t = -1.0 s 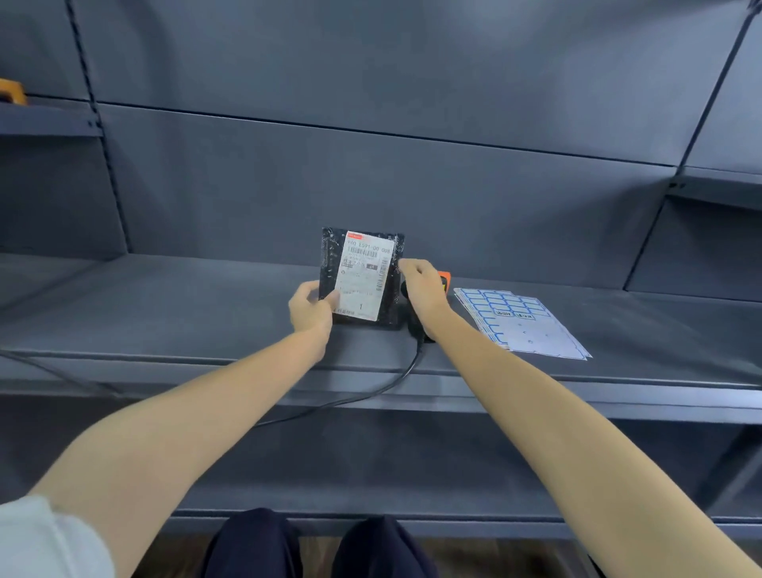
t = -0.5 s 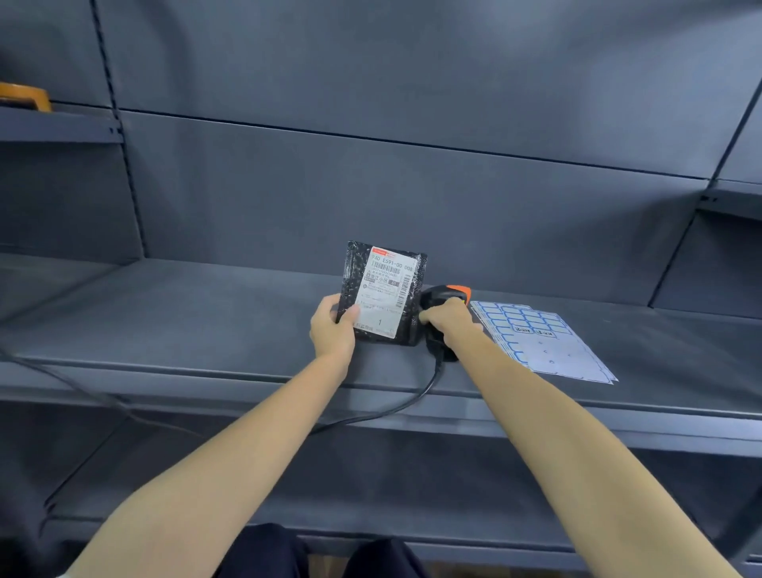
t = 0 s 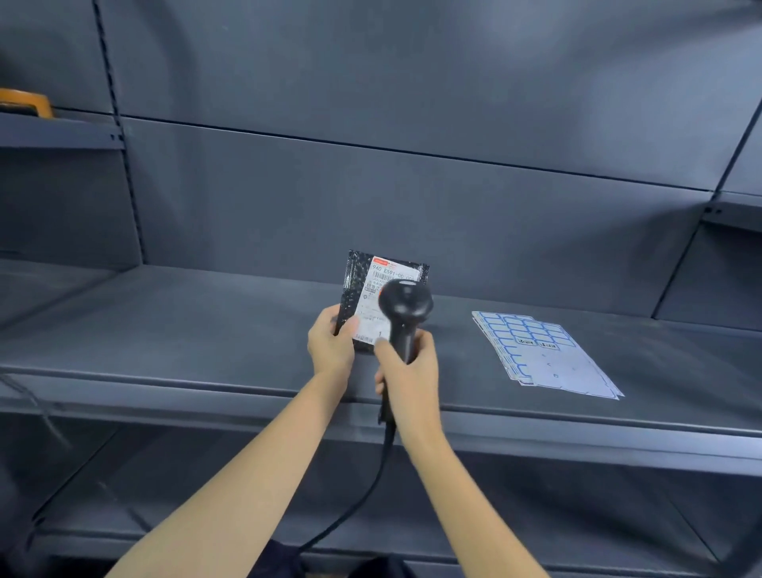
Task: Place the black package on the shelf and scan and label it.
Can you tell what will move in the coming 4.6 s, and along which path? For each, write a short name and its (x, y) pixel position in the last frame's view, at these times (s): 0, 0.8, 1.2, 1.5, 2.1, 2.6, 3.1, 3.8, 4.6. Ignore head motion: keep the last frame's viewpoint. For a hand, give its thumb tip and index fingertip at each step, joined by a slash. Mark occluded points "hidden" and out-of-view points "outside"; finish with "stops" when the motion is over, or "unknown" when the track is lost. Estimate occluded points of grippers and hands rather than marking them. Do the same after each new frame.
black package with white shipping label: (379, 298) (378, 300) (375, 304) (371, 307) (368, 330) (367, 340) stops
black and orange barcode scanner: (402, 322) (402, 331) (453, 332) (450, 332) (441, 328) stops
sheet of blue-bordered stickers: (551, 354) (551, 354) (551, 354) (551, 354) (551, 354) (563, 360) (512, 281) (368, 341) (358, 349)
small blue-bordered sticker with writing: (545, 344) (545, 344) (545, 344) (545, 344) (545, 344) (545, 344) (503, 272) (377, 316) (368, 317)
left hand: (354, 323)/(353, 311) (354, 322)/(353, 311) (349, 320)/(345, 308) (348, 321)/(349, 315) (336, 338)/(329, 334) (331, 349)/(337, 318) (357, 298)/(346, 290) (357, 320)/(355, 292) (347, 324)/(348, 297)
right hand: (378, 343)/(390, 342) (376, 350)/(385, 349) (432, 333)/(449, 334) (430, 337)/(449, 339) (525, 334)/(527, 337) (575, 370)/(602, 374) (527, 286)/(535, 276) (386, 332)/(385, 296) (374, 314)/(374, 318)

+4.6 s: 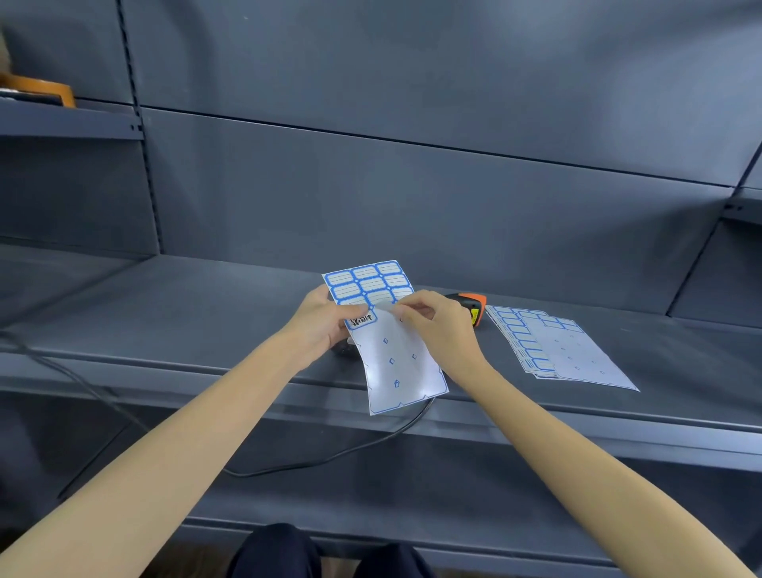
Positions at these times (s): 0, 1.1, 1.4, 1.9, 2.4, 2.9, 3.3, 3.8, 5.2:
black package with white shipping label: (381, 333) (381, 333) (381, 333) (381, 333) (380, 332) (365, 316) (395, 276) (613, 336) outside
sheet of blue-bordered stickers: (385, 337) (289, 321) (303, 314) (473, 282) (572, 343) (574, 348) (574, 348) (574, 348) hidden
small blue-bordered sticker with writing: (388, 307) (382, 335) (387, 333) (387, 333) (386, 333) (376, 322) (410, 281) (632, 348) outside
left hand: (367, 314)/(367, 288) (269, 300)/(274, 280) (287, 293)/(292, 273) (365, 284)/(340, 270) (372, 341)/(337, 315) (349, 327)/(331, 296) (379, 296)/(364, 271) (584, 352)/(575, 316) outside
right hand: (394, 305)/(393, 309) (392, 336)/(374, 334) (395, 308)/(391, 321) (490, 271)/(488, 269) (591, 348)/(610, 351) (571, 340)/(586, 329) (575, 329)/(588, 316) outside outside

